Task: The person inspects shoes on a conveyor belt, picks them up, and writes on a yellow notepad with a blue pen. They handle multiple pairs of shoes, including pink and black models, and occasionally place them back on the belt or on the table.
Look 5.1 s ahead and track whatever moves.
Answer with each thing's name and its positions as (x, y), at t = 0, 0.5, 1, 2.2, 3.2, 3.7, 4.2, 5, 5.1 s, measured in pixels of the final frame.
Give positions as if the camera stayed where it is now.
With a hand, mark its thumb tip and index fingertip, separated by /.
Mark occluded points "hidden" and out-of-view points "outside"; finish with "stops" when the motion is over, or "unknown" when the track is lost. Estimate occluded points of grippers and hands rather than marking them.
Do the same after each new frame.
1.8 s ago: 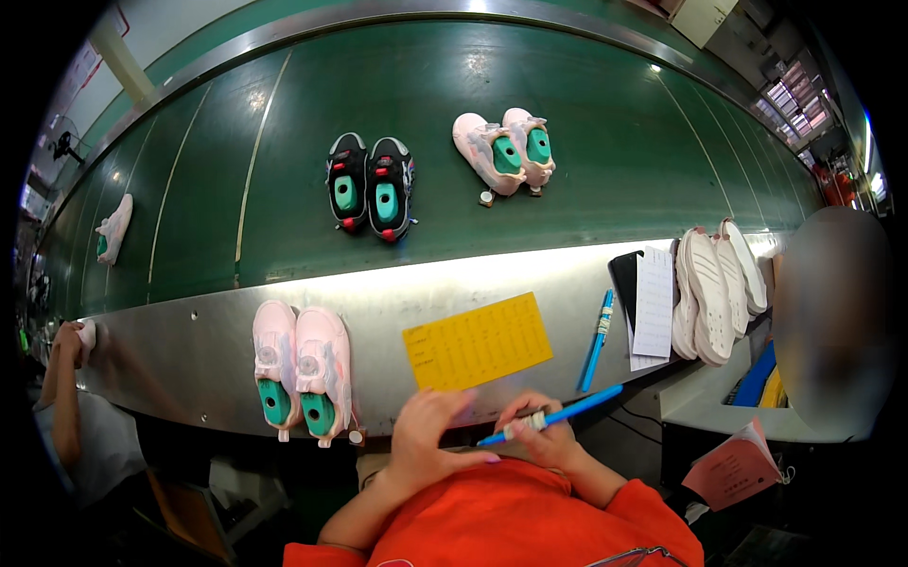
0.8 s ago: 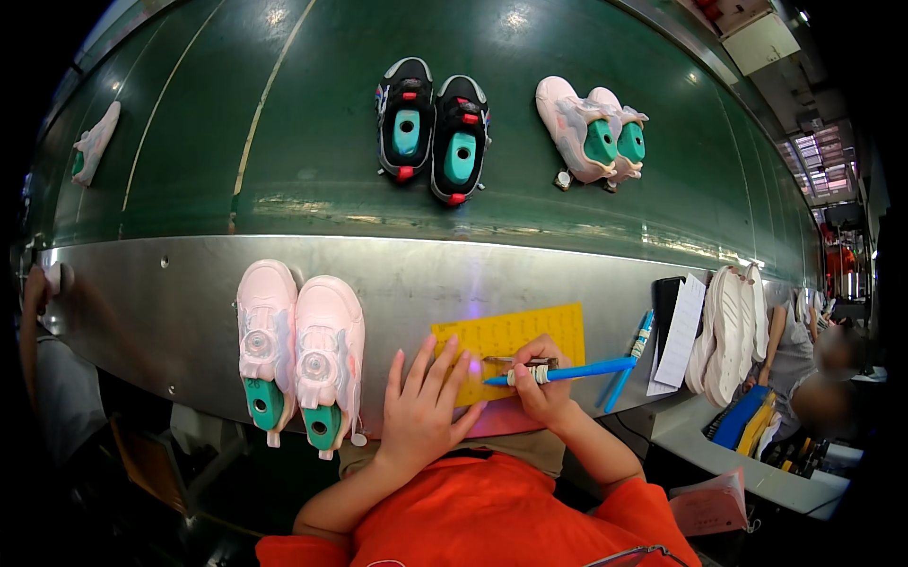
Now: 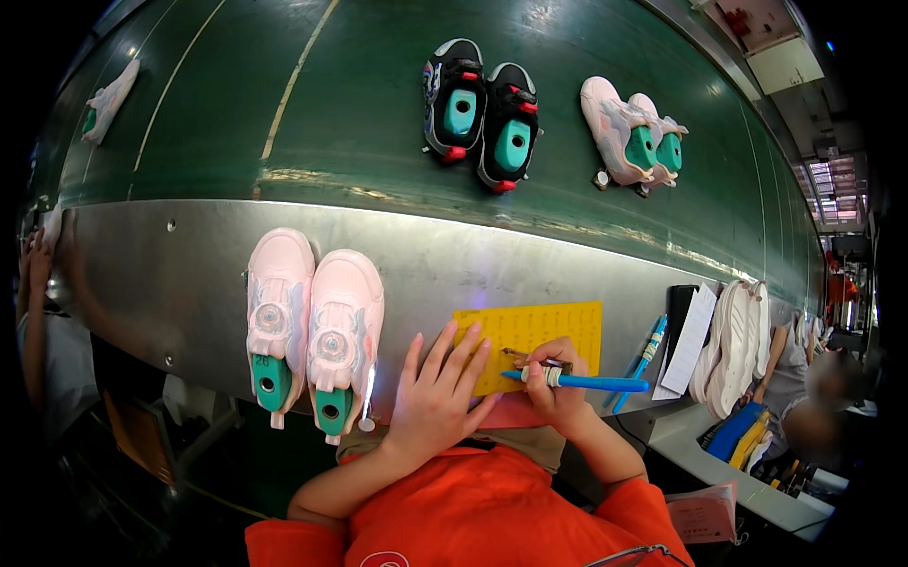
blue pen tied to metal divider: (570, 380) (567, 377) (590, 353) (496, 520) (483, 549) outside (525, 477) (490, 505) (477, 524)
pink sneaker with round hang tag: (343, 340) (343, 340) (343, 340) (341, 415) (317, 424) (305, 433) (240, 396) stops
pink sneaker with green insert: (279, 320) (279, 320) (279, 320) (279, 320) (279, 320) (279, 320) (279, 320) (263, 364) (260, 391)
left hand: (489, 394)/(483, 346) (486, 392)/(480, 345) (370, 457)/(345, 445) (359, 484)/(341, 443) (342, 489)/(325, 451) (342, 495)/(326, 465) (312, 483)/(287, 474) (250, 441)/(267, 467) (229, 447)/(224, 464)
right hand: (524, 364)/(533, 359) (521, 360)/(528, 356) (560, 337)/(568, 331) (418, 510)/(424, 499) (400, 524)/(404, 515) (430, 554)/(443, 536) (473, 462)/(487, 440) (429, 488)/(441, 476) (415, 508)/(426, 492)

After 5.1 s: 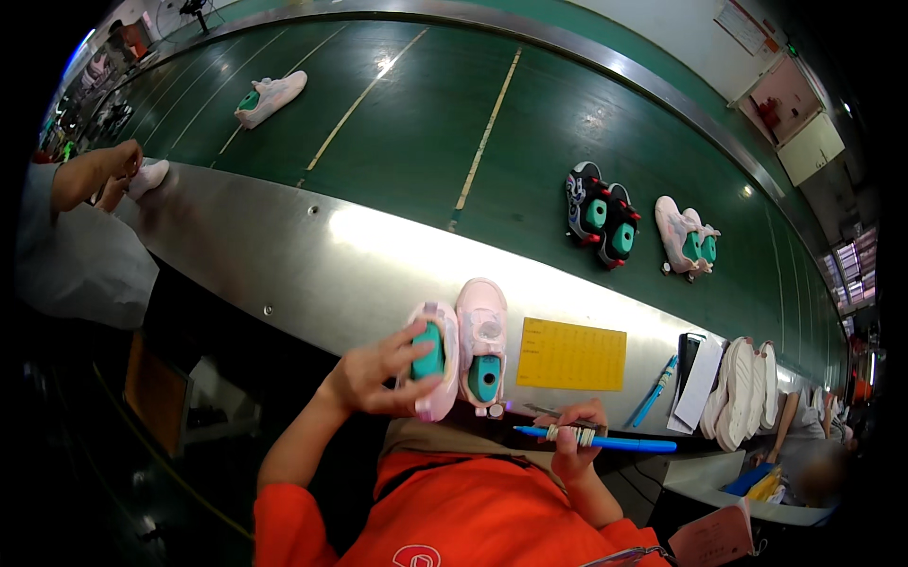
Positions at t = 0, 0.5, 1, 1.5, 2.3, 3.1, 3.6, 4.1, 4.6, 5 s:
blue pen tied to metal divider: (593, 441) (534, 443) (522, 454) (496, 475) (577, 468) (607, 371) stops
blue pen tied to metal divider: (655, 391) (655, 391) (655, 391) (655, 391) (655, 391) (655, 391) (658, 390) (617, 425) (570, 432) (563, 424)
pink sneaker with green insert: (431, 359) (428, 353) (423, 349) (413, 348) (381, 320) (370, 301) stops
left hand: (421, 381)/(443, 377) (432, 398)/(452, 359) (425, 396)/(442, 359) (416, 394)/(435, 356) (385, 426)/(374, 371) (460, 480)/(453, 463) (549, 539)/(585, 524) (538, 434)/(553, 405) (529, 438)/(535, 418) (525, 429)/(527, 411)
right hand: (556, 429)/(562, 420) (471, 434)/(476, 417) (458, 434)/(466, 418) (429, 440)/(440, 430) (554, 439)/(566, 430) (644, 378)/(662, 355) (656, 398)/(663, 370) (597, 448)/(600, 428) (535, 441)/(550, 422) (531, 427)/(542, 414)

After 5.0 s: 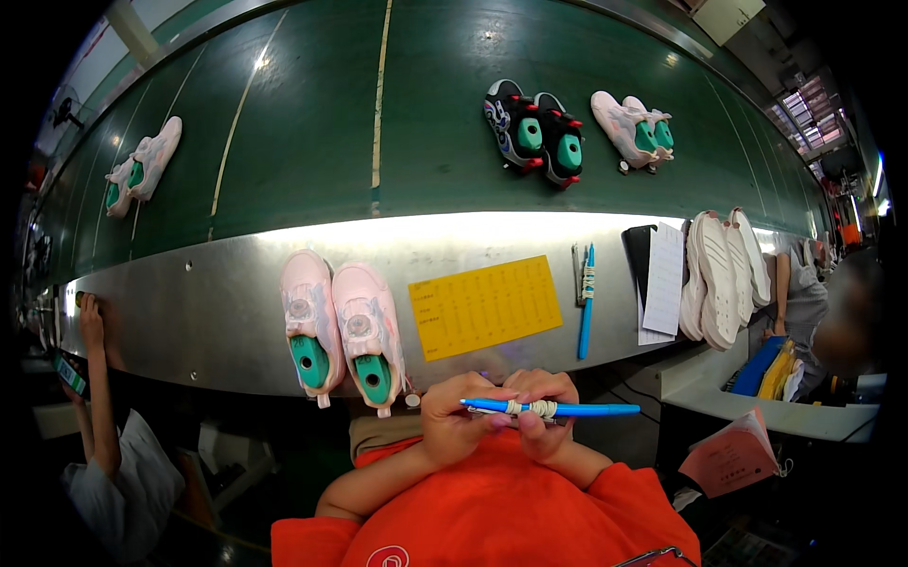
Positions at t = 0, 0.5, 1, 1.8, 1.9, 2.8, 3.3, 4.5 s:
blue pen tied to metal divider: (549, 408) (526, 406) (524, 412) (541, 369) (551, 383) (533, 471) (531, 466) (517, 438)
yellow card with printed table: (485, 308) (485, 308) (485, 308) (487, 372) (489, 377) (445, 435) (437, 412) (430, 394)
left hand: (510, 420)/(507, 396) (494, 423)/(481, 394) (490, 435)/(481, 389) (454, 402)/(465, 395) (453, 407)/(465, 400) (412, 465)/(427, 445) (419, 456)/(424, 414) (414, 438)/(418, 403)
right hand: (517, 414)/(524, 397) (487, 425)/(487, 399) (486, 429)/(490, 404) (512, 382)/(513, 373) (512, 392)/(516, 381) (470, 464)/(484, 449) (468, 454)/(479, 441) (468, 431)/(477, 421)

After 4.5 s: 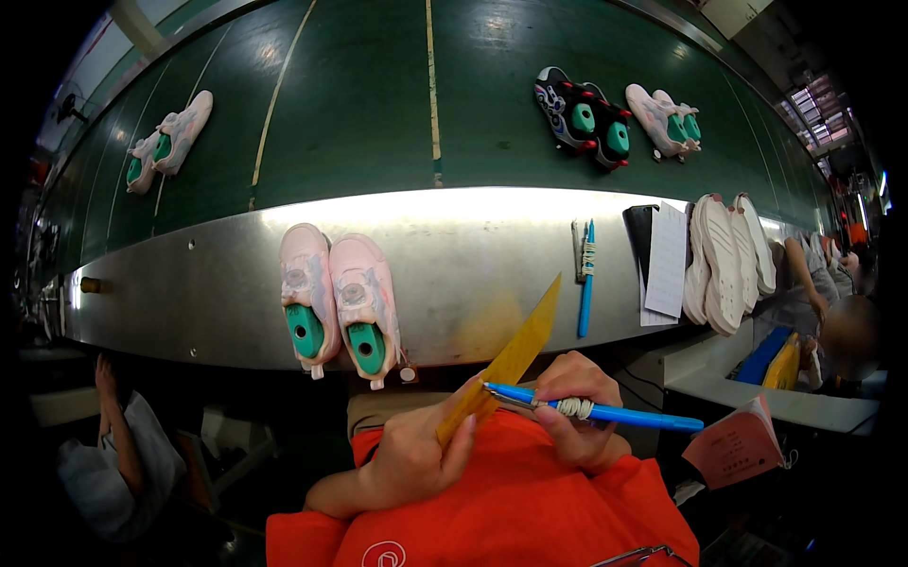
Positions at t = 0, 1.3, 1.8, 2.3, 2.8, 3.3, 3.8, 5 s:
blue pen tied to metal divider: (589, 411) (557, 364) (496, 422) (484, 425) (500, 436) (575, 430) (550, 385) (362, 417)
yellow card with printed table: (504, 369) (485, 207) stops
pink sneaker with round hang tag: (365, 305) (359, 308) (398, 364) (410, 361) (427, 364) (416, 347) (353, 284) (353, 284)
pink sneaker with green insert: (308, 295) (308, 295) (308, 295) (308, 295) (308, 295) (308, 295) (308, 295) (349, 349)
left hand: (470, 420)/(477, 382) (374, 272)/(340, 241) (411, 348)/(387, 317) (429, 354)/(404, 319) (437, 362)/(413, 328) (422, 326)/(393, 294) (262, 245)/(243, 233) (305, 355)/(268, 338)
right hand: (535, 408)/(548, 396) (509, 363)/(519, 351) (444, 405)/(456, 398) (433, 406)/(444, 400) (443, 411)/(448, 404) (522, 412)/(535, 405) (501, 376)/(508, 369) (318, 395)/(317, 387)

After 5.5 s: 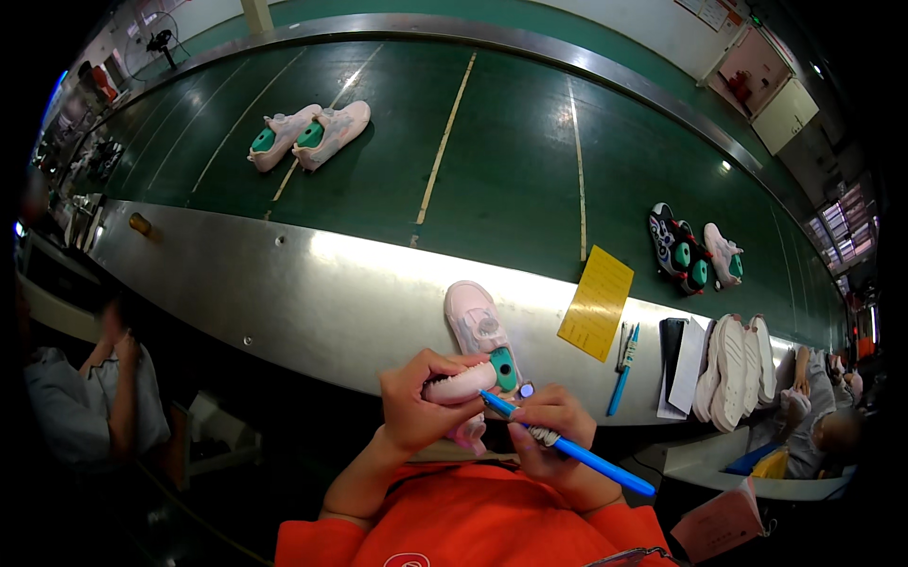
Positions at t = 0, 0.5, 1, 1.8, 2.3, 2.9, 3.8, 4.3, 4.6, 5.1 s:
blue pen tied to metal divider: (562, 444) (619, 442) (530, 359) (531, 367) (534, 373) (523, 363) (560, 412) (555, 420) (559, 411) (551, 415)
pink sneaker with round hang tag: (481, 335) (481, 335) (471, 338) (465, 345) (458, 344) (463, 328) (553, 160) stops
pink sneaker with green insert: (461, 398) (428, 374) (413, 313) (397, 284) (408, 322) (417, 311) (515, 151) stops
pink sneaker with green insert: (332, 135) (332, 135) (332, 135) (332, 135) (332, 135) (332, 135) (332, 135) (332, 135) (343, 127) (376, 166)
left hand: (490, 393)/(460, 373) (438, 353)/(411, 329) (459, 391)/(420, 332) (392, 337)/(372, 310) (422, 313)/(430, 298) (464, 390)/(430, 336) (568, 418)/(581, 403) (454, 271)/(472, 244) (338, 152)/(312, 119) (333, 168)/(356, 173)
right hand: (506, 425)/(519, 414) (575, 427)/(584, 422) (514, 355)/(512, 346) (519, 359)/(518, 353) (518, 364)/(518, 358) (501, 363)/(501, 355) (527, 402)/(534, 396) stops

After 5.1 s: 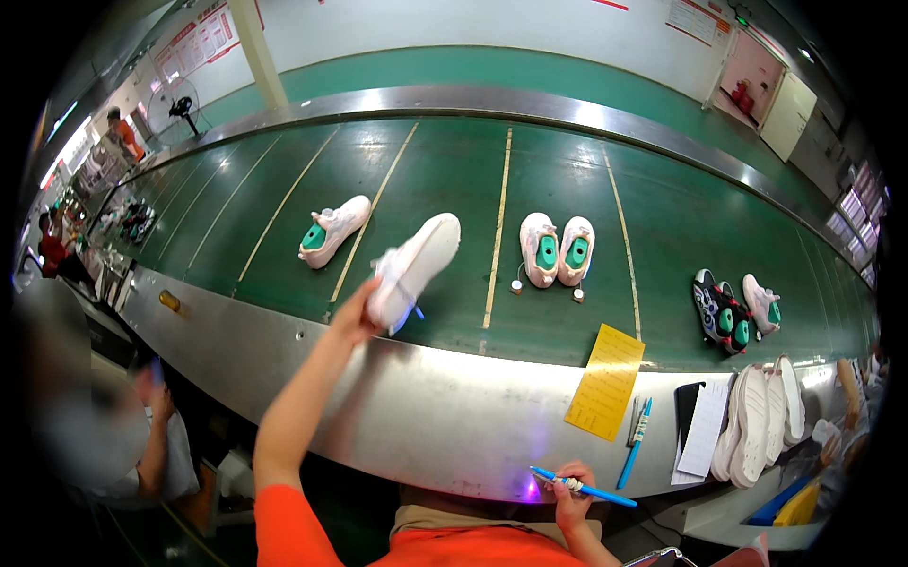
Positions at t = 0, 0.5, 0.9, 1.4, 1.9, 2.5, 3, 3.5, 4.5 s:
blue pen tied to metal divider: (582, 488) (596, 489) (612, 499) (600, 486) (577, 458) (581, 474) (568, 471) (567, 461) (435, 429)
pink sneaker with green insert: (414, 272) (433, 420) (411, 429) (442, 436) (427, 441) (427, 441) (427, 441) (427, 441) (395, 418)
pink sneaker with green insert: (333, 231) (333, 231) (333, 231) (333, 231) (343, 225) (338, 262) (290, 378) (344, 395) (318, 389)
left hand: (375, 276)/(396, 277) (435, 490)/(364, 446) (420, 475)/(356, 443) (446, 474)/(405, 430) (347, 241)/(318, 219) (320, 284)/(346, 274) (322, 428)/(272, 386) (349, 427)/(303, 401) (327, 408)/(282, 375)
right hand: (556, 481)/(562, 476) (570, 480)/(576, 475) (593, 490)/(598, 484) (577, 474)/(584, 469) (567, 464)/(573, 458) (555, 462)/(564, 455) (542, 460)/(548, 459) (540, 452)/(545, 448) (416, 407)/(423, 397)

